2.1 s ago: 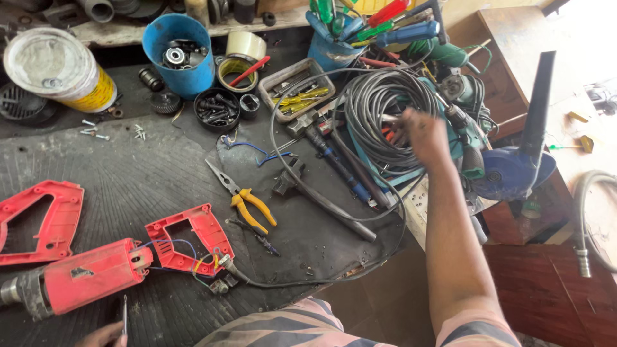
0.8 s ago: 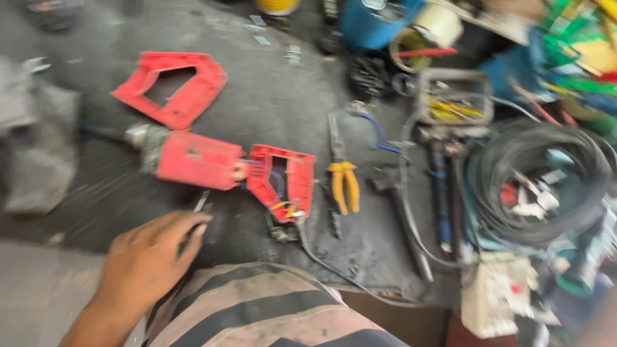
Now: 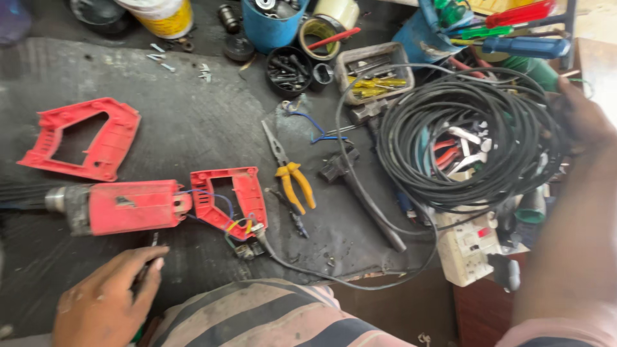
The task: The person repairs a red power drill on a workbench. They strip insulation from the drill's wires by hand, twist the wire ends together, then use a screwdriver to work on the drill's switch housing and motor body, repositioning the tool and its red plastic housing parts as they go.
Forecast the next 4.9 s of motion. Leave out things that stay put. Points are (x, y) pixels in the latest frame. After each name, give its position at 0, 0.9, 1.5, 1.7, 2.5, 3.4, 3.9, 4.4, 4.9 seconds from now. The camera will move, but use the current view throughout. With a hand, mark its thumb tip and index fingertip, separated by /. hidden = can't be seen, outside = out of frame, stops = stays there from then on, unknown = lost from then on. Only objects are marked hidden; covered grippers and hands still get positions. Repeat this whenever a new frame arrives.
teal-handled cutting pliers: hidden hidden hidden hidden (177, 284) (191, 298) (195, 293) (199, 291) (199, 289)
green-handled screwdriver: (149, 262) (148, 249) (147, 248) (145, 256) (137, 282) stops
small black trigger switch: (249, 250) (249, 250) (249, 250) (249, 250) (243, 251) (254, 267) (247, 269) (250, 269) (253, 270)
coil of grey cable: (472, 145) (446, 158) (421, 170) stops
left hand: (160, 267)/(158, 249) (164, 276)/(165, 262) (160, 274)/(161, 260) (177, 282)/(173, 259) (191, 302)/(202, 274) (188, 312)/(180, 299) (195, 306)/(186, 291) (203, 300)/(189, 292) (207, 298)/(198, 286)

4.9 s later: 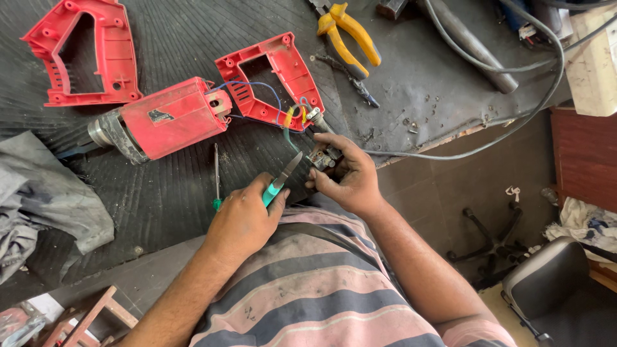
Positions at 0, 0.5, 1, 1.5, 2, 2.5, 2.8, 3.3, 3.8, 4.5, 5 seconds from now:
teal-handled cutting pliers: (275, 188) (269, 194) (265, 196) (264, 192) (260, 192) (258, 210) (265, 222) (256, 206) (260, 204) (205, 246) (205, 246)
small black trigger switch: (324, 158) (325, 159) (342, 174) (373, 81) (337, 126) (337, 161) (346, 187) (327, 97) (263, 3) stops
red handle housing half with wiring: (270, 82) (270, 82) (270, 82) (270, 82) (270, 82) (270, 82) (270, 82) (270, 82) (270, 82) (276, 109) (276, 111)
grey power cord with yellow-taped wire ends: (468, 154) (468, 154) (468, 154) (468, 154) (468, 154) (468, 154) (468, 154) (468, 154) (468, 154) (523, 158) (514, 155)
left hand: (285, 195)/(272, 186) (282, 197)/(270, 190) (281, 199)/(267, 186) (280, 194)/(267, 191) (277, 193)/(263, 195) (273, 207)/(262, 186) (275, 227)/(268, 184) (263, 216)/(255, 186) (271, 214)/(252, 186) (307, 169)/(294, 162) (279, 170)/(280, 176)
right hand: (315, 172)/(317, 136) (318, 171)/(322, 125) (337, 192)/(339, 142) (363, 112)/(393, 29) (326, 144)/(334, 97) (324, 179)/(327, 134) (335, 210)/(339, 168) (320, 125)/(312, 90) (285, 106)/(267, 77) (315, 161)/(305, 152) (309, 149)/(306, 86)

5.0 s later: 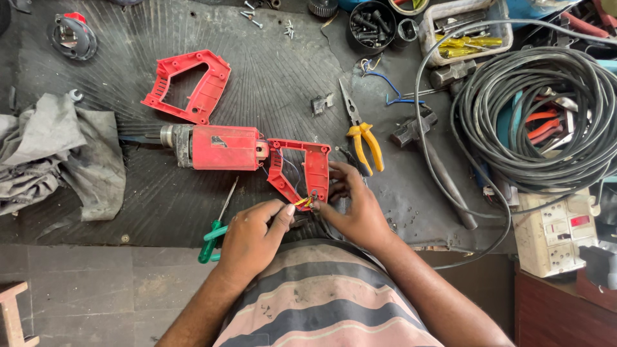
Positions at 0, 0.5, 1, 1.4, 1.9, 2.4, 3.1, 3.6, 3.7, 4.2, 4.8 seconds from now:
teal-handled cutting pliers: (216, 239) (266, 229) (242, 229) (194, 215) stops
green-handled screwdriver: (218, 223) (218, 223) (218, 223) (218, 223) (201, 237) (350, 261) (391, 206) (362, 230) (363, 219) (350, 220) (349, 231)
left hand: (291, 209)/(287, 215) (268, 234)/(256, 214) (244, 242)/(226, 220) (204, 225)/(187, 216) (235, 245)/(215, 222) (318, 232)/(327, 213) (329, 203)/(332, 195) (320, 202)/(329, 198) (321, 205)/(329, 198) (301, 194)/(320, 170) (261, 215)/(271, 203)
right hand: (316, 204)/(332, 162) (352, 182)/(359, 162) (358, 174)/(368, 153) (350, 181)/(355, 165) (314, 242)/(307, 230) (350, 244)/(348, 236) (396, 194)/(373, 202) (366, 224)/(357, 234) (367, 213)/(358, 223) (378, 214)/(370, 209) (376, 225)/(374, 213)

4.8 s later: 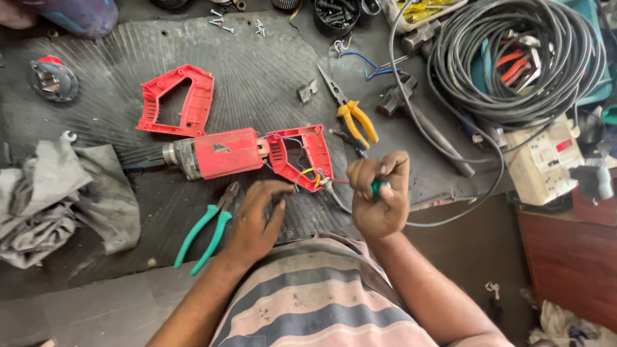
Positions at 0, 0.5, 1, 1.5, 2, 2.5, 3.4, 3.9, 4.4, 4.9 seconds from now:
green-handled screwdriver: (372, 186) (359, 221) (386, 216) (428, 196) hidden hidden (384, 167) (414, 172) (426, 187) (389, 179)
red handle housing half with wiring: (300, 156) (300, 156) (300, 156) (296, 147) (302, 143) (303, 139) (324, 151) (324, 151) (314, 152) (309, 152)
left hand: (280, 204)/(287, 191) (250, 238)/(267, 228) (370, 217)/(411, 205) (402, 193)/(384, 175) (386, 181)/(401, 165) (382, 173)/(400, 150) (323, 182)/(318, 156) (344, 195)/(381, 178) (326, 197)/(326, 177) (323, 197)/(322, 179)
right hand: (389, 183)/(384, 174) (403, 190)/(372, 193) (424, 146)/(370, 157) (346, 183)/(350, 173) (341, 185)/(341, 173) (346, 181)/(348, 169) (357, 177)/(356, 168) (387, 174)/(375, 155) (382, 208)/(374, 210) (363, 192)/(357, 196)

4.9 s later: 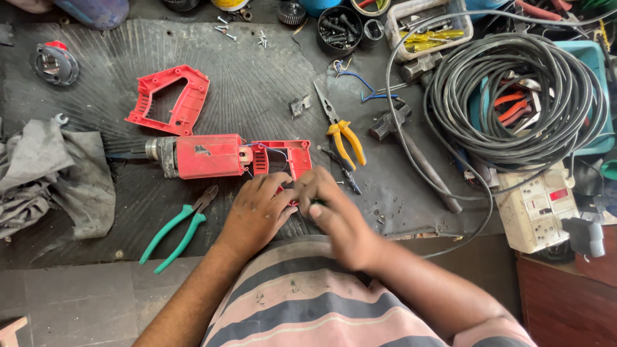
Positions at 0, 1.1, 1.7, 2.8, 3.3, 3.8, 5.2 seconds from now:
green-handled screwdriver: (310, 204) (321, 218) (320, 229) (258, 206) (283, 194) (268, 234) hidden
small metal cord clamp: hidden hidden hidden hidden (306, 195) hidden (348, 190)
left hand: (292, 212)/(293, 195) (298, 212)/(305, 202) (299, 218)/(301, 207) (290, 197)/(290, 193) (281, 204)/(275, 193) (289, 224)/(266, 221) (289, 217)/(283, 206)
right hand: (323, 214)/(319, 217) (317, 235)/(312, 215) (303, 256)/(312, 226) (304, 207)/(304, 195) (314, 199)/(316, 188) (325, 201)/(326, 183) (312, 213)/(306, 211)

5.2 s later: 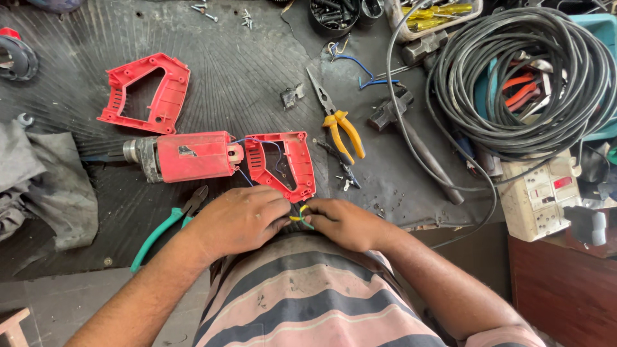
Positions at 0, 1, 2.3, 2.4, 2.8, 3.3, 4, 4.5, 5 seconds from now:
grey power cord with yellow-taped wire ends: (448, 240) (413, 186) (415, 260) (414, 264) (415, 273) (430, 260) (436, 260) (430, 269) (431, 264)
left hand: (286, 227)/(278, 215) (275, 217)/(263, 206) (272, 243)/(278, 241) (271, 244)/(277, 242) (272, 243)/(271, 240) (271, 252)/(267, 231) (271, 261)/(273, 255) (282, 258)/(275, 234) (259, 265)/(263, 264)
right hand: (310, 219)/(304, 216) (306, 212)/(311, 212) (288, 249)/(286, 242) (288, 252)/(285, 241) (286, 247)/(280, 246) (293, 254)/(293, 244) (294, 240)/(293, 252) (296, 253)/(293, 240) (287, 243)/(290, 253)

